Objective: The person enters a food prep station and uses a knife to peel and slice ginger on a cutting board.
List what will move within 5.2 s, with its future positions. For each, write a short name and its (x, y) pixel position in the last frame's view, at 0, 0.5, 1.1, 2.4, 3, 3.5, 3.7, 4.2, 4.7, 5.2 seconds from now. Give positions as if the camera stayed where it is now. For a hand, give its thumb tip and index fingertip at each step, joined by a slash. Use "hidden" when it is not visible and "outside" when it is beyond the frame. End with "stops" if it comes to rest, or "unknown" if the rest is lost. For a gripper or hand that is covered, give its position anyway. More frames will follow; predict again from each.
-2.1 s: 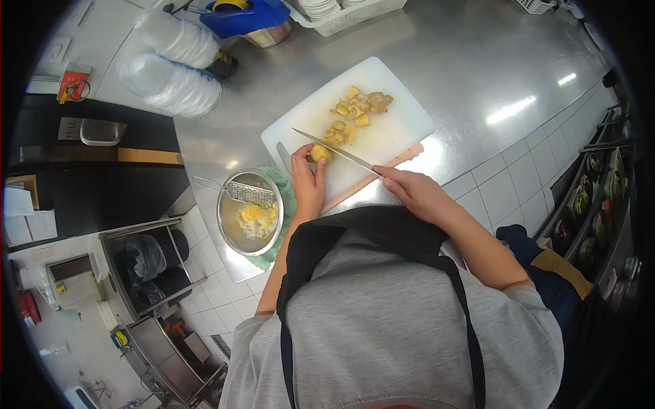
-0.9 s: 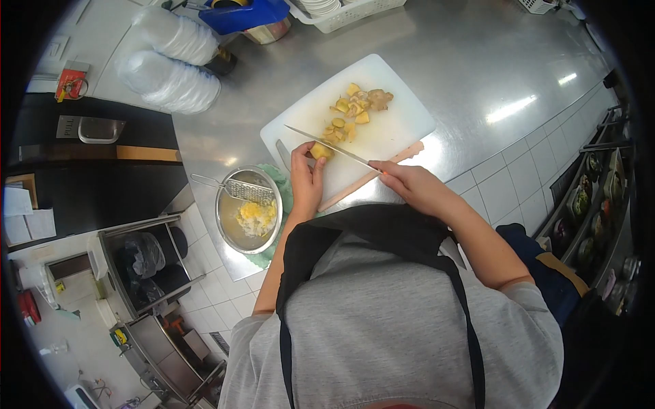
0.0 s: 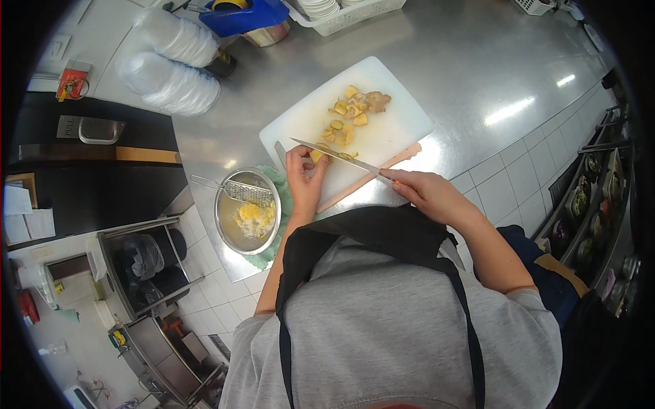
large knife with orange handle: (356, 164) (346, 157) (343, 150) (348, 159) (353, 154) (358, 168) (352, 157) (352, 155) (364, 166) (360, 163)
right hand: (396, 185)/(385, 172) (386, 176)/(375, 166) (372, 158)/(365, 155) (384, 182)/(376, 170) (387, 171)/(378, 163) (391, 194)/(384, 179) (382, 181)/(374, 168) (383, 174)/(374, 166) (394, 188)/(385, 177) (393, 183)/(384, 175)

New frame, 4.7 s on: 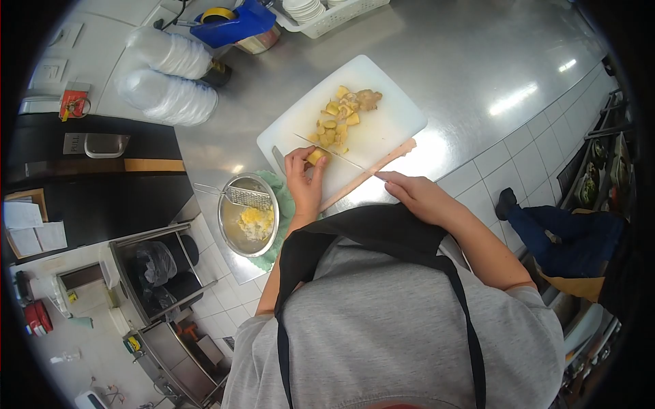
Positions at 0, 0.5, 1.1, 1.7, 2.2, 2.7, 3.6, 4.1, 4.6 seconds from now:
large knife with orange handle: (356, 166) (351, 163) (351, 163) (341, 158) (343, 173) (340, 173) (336, 162) (350, 179) (333, 167)
small yellow ginger piece: (317, 157) (317, 157) (316, 157) (317, 159) (309, 167) (305, 169) (311, 166) stops
left hand: (325, 158)/(314, 149) (324, 158)/(315, 149) (324, 159)/(314, 149) (326, 162)/(312, 151) (316, 169)/(303, 162) stops
right hand: (387, 186)/(379, 175) (384, 181)/(377, 174) (379, 178)/(374, 176) (364, 171)/(358, 164) (382, 193)/(373, 180) (377, 198)/(368, 179) (371, 184)/(361, 170) (387, 205)/(378, 190) (366, 189)/(359, 175)

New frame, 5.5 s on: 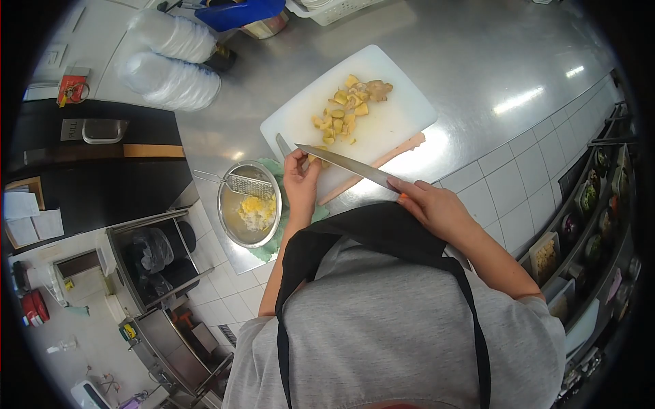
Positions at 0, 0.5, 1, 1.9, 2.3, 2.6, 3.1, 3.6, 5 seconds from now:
large knife with orange handle: (366, 172) (340, 162) (350, 139) (361, 144) (366, 167) (368, 169) (358, 140) (374, 135) (362, 154)
small yellow ginger piece: (316, 158) (317, 161) (324, 162) (304, 150) (304, 156) (305, 157) (296, 148) (290, 146) (290, 146)
knobby brown ginger piece: (378, 90) (378, 90) (378, 90) (378, 90) (378, 90) (378, 90) (378, 90) (378, 90) (376, 69)
left hand: (318, 161)/(310, 152) (319, 162)/(309, 154) (327, 170)/(316, 153) (309, 152)/(300, 146) (316, 156)/(300, 150) (317, 156)/(301, 150) (304, 147)/(288, 142) (356, 130)/(352, 109) (380, 83)/(377, 56)
right hand: (403, 201)/(394, 182) (376, 188)/(369, 171) (384, 165)/(377, 151) (401, 177)/(390, 158) (406, 189)/(393, 175) (406, 192)/(395, 178) (398, 164)/(388, 150) (409, 169)/(397, 149) (385, 166)/(379, 159)

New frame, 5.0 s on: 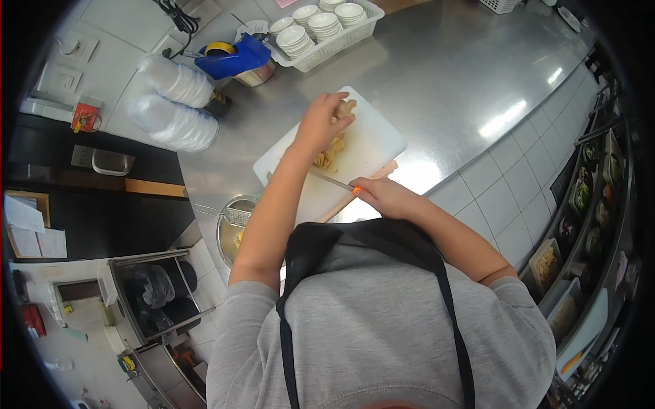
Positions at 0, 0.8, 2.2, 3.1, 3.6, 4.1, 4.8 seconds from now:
large knife with orange handle: (338, 183) (337, 164) (325, 160) (322, 160) (329, 166) (335, 175) (326, 166)
knobby brown ginger piece: (345, 108) (319, 163) (318, 166) (319, 170) stops
pile of ginger peels: (329, 152) (324, 141) (332, 137) stops
left hand: (349, 120)/(346, 97) (329, 169)/(316, 159) (324, 170)/(319, 160) (324, 173)/(322, 163) (322, 178)/(319, 170) stops
right hand: (358, 192)/(354, 187) (364, 191)/(364, 178) (349, 179)/(349, 171) (344, 179)/(347, 170) (354, 187)/(353, 176) (360, 199)/(360, 186) (349, 185)/(349, 175)

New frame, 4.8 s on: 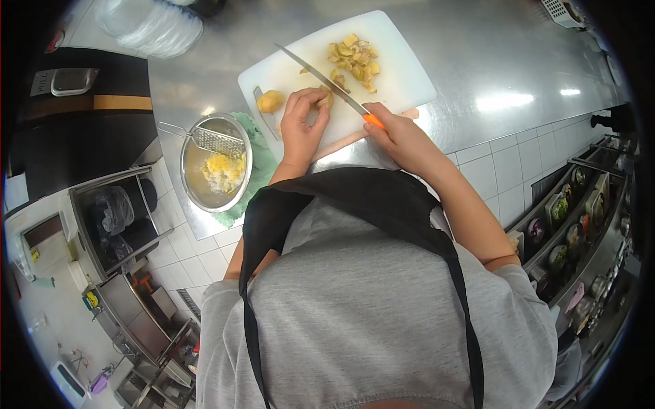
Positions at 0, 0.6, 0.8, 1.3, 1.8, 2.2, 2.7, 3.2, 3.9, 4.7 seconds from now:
large knife with orange handle: (341, 94) (337, 97) (346, 95) (352, 104) (356, 97) (360, 114) (345, 98) (345, 83) (361, 106) (360, 130)
knobby brown ginger piece: (322, 97) (323, 99) (326, 100) (326, 99) (327, 103) (327, 103) (322, 105) (296, 100) (324, 103) (322, 108)
left hand: (327, 107)/(324, 95) (328, 107)/(325, 95) (325, 110)/(325, 98) (329, 108)/(328, 99) (324, 111)/(325, 100) (330, 111)/(326, 102) (322, 118)/(317, 104) (279, 101)/(293, 93) (329, 109)/(314, 100) (325, 116)/(319, 111)
right hand: (368, 125)/(367, 112) (364, 128)/(367, 114) (373, 124)/(374, 112) (378, 134)/(379, 122) (388, 129)/(387, 119) (391, 148)/(391, 134) (373, 127)/(371, 115) (383, 132)/(376, 99) (396, 154)/(389, 124) (396, 174)/(388, 147)

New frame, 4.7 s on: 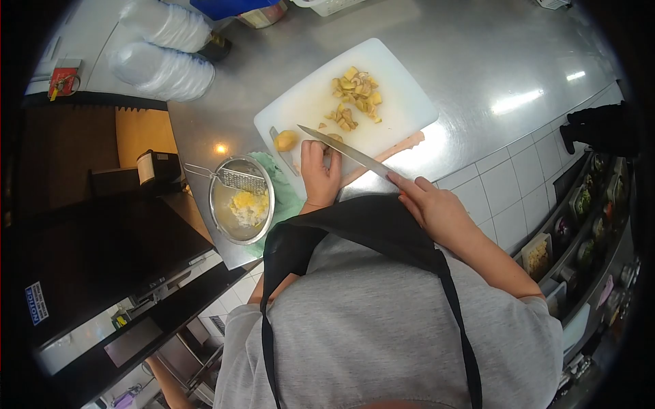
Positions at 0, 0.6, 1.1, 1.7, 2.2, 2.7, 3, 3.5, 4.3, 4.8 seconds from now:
large knife with orange handle: (366, 162) (344, 141) (359, 149) (354, 148) (368, 141) (362, 167) (364, 166) (360, 158) (353, 157) (352, 140)
knobby brown ginger piece: (332, 143) (329, 146) (329, 147) (333, 148) (329, 142) (321, 136) (320, 136) (319, 131) (317, 125) (322, 135)
left hand: (335, 150)/(330, 147) (337, 150)/(332, 147) (338, 150)/(331, 144) (341, 152)/(337, 144) (329, 148)/(321, 134) (305, 142)/(308, 131) (301, 139)/(309, 132) (305, 133)/(312, 126) (305, 131)/(315, 122) (308, 129)/(320, 117)
right hand: (403, 199)/(393, 175) (378, 167)/(370, 150) (401, 180)/(389, 160) (391, 174)/(380, 156) (402, 174)/(391, 152) (411, 202)/(395, 178) (411, 202)/(397, 177) (404, 194)/(392, 171) (400, 194)/(386, 169) (394, 176)/(384, 150)

